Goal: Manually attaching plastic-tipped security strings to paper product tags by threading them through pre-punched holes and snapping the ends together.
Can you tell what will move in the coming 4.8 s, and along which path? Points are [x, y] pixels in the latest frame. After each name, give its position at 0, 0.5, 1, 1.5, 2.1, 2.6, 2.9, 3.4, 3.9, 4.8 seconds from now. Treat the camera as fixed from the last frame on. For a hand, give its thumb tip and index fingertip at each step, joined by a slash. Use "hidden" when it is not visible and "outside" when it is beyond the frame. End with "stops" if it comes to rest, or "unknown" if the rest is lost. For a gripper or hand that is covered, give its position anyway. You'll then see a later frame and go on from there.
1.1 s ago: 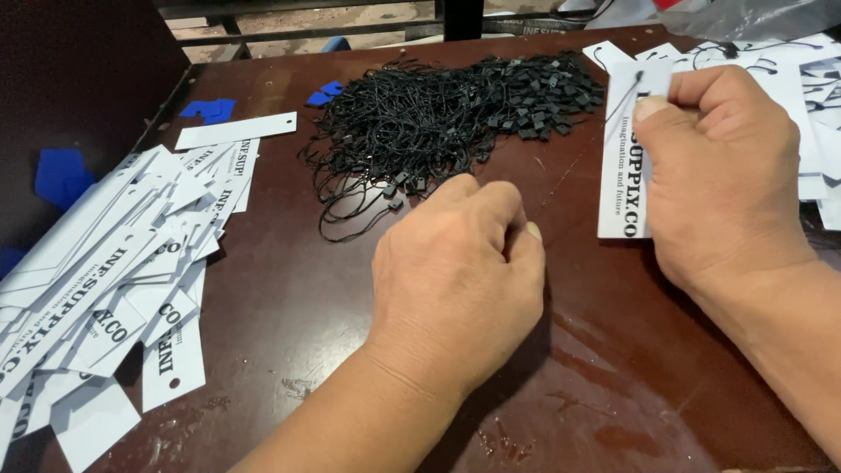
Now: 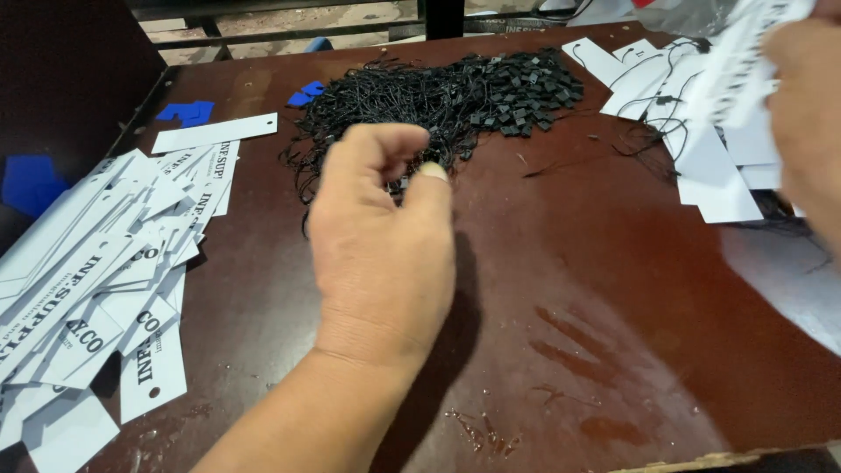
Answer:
white printed paper tag with string: [744, 59] [749, 116] stops
black plastic-tipped string: hidden hidden hidden [448, 187] [497, 149] [515, 140] [463, 172] [465, 174] [512, 137] [508, 130]
left hand: [425, 172]/[425, 146] [409, 174]/[422, 152] [400, 183]/[415, 172] [439, 186]/[439, 186] [443, 184]/[432, 192] [437, 180]/[435, 184] [444, 184]/[442, 198] [428, 194]/[445, 188] [426, 181]/[436, 180] [436, 172]/[442, 172]
right hand: [777, 44]/[779, 39] [546, 144]/[515, 130] [458, 209]/[457, 204] [458, 207]/[467, 206] [567, 108]/[559, 110] [599, 107]/[582, 85] [478, 166]/[456, 156] [484, 158]/[477, 175] [579, 96]/[554, 126] [565, 97]/[545, 131]

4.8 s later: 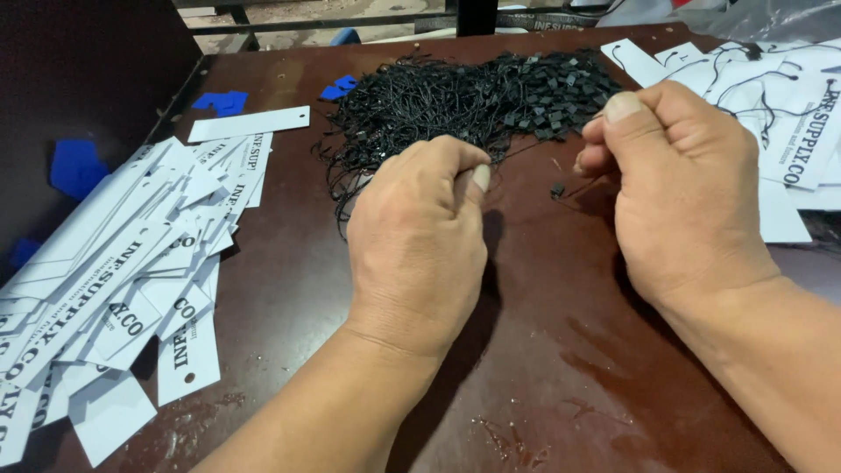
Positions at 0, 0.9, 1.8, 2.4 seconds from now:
black plastic-tipped string: [552, 137] [552, 146] [512, 186] [501, 193]
left hand: [474, 176]/[480, 177] [470, 187]/[483, 170] [474, 188]/[486, 159] [485, 188]/[486, 128]
right hand: [613, 106]/[589, 140] [600, 133]/[581, 152] [562, 159]/[555, 137] [509, 200]/[501, 197]

